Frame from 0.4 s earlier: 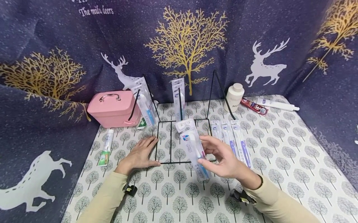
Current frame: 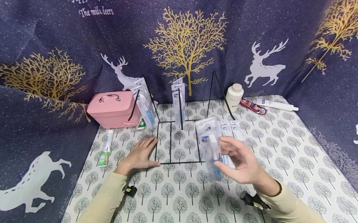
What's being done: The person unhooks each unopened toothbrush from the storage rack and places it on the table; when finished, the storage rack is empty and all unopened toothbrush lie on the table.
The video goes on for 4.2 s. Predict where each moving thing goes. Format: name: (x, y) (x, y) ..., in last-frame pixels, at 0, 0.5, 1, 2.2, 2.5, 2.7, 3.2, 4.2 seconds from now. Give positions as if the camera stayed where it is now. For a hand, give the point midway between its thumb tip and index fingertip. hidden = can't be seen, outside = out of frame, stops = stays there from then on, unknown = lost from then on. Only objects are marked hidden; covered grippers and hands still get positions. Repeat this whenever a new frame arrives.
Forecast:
packaged blue toothbrush: (211, 151) (259, 131) (259, 127) (253, 143) stops
right hand: (219, 152) (265, 130) (264, 122) (252, 134) (252, 135) (252, 135) (252, 137) (231, 123)

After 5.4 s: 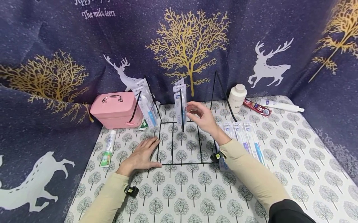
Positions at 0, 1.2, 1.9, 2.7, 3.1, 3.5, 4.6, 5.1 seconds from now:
packaged blue toothbrush: (181, 106) (181, 110) (183, 116) (185, 130) (186, 137) (187, 142) (188, 151) (199, 149)
right hand: (187, 109) (186, 110) (187, 118) (190, 131) (191, 138) (192, 143) (194, 154) (207, 152)

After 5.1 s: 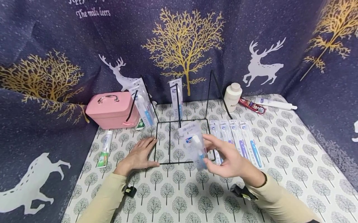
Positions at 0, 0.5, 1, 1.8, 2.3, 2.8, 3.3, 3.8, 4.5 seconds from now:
packaged blue toothbrush: (196, 147) (233, 139) (262, 124) (266, 130) (265, 139) (263, 142) stops
right hand: (203, 149) (241, 142) (269, 126) (270, 124) (266, 130) (263, 133) (263, 135) stops

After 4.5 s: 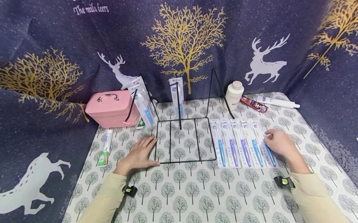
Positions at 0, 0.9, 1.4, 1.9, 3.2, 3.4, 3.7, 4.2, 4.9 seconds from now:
packaged blue toothbrush: (177, 98) (177, 98) (177, 98) (177, 98) (179, 102) (179, 102) (179, 105) (181, 112) (183, 123)
right hand: (265, 136) (226, 123) (199, 111) (184, 102) (183, 103) (183, 104) (183, 106) (185, 114) (187, 126)

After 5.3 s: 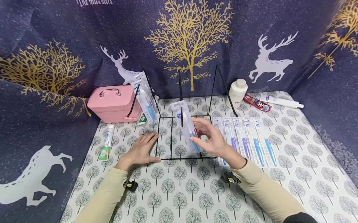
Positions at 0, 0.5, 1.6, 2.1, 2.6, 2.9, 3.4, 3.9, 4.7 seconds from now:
packaged blue toothbrush: (187, 128) (188, 135) (188, 149) (222, 141) (273, 117) (277, 113) (277, 123) (279, 137) (279, 142)
right hand: (192, 130) (193, 138) (193, 154) (230, 145) (277, 125) (284, 116) (282, 118) (280, 127) (279, 135)

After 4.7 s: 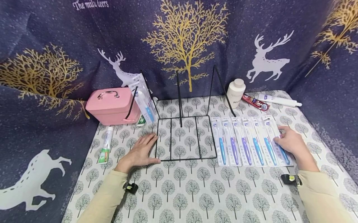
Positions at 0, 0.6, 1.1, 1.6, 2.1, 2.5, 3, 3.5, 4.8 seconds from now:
right hand: (278, 134) (278, 138) (270, 130) (241, 127) (205, 125) (183, 121) (165, 113) (150, 106) (146, 103)

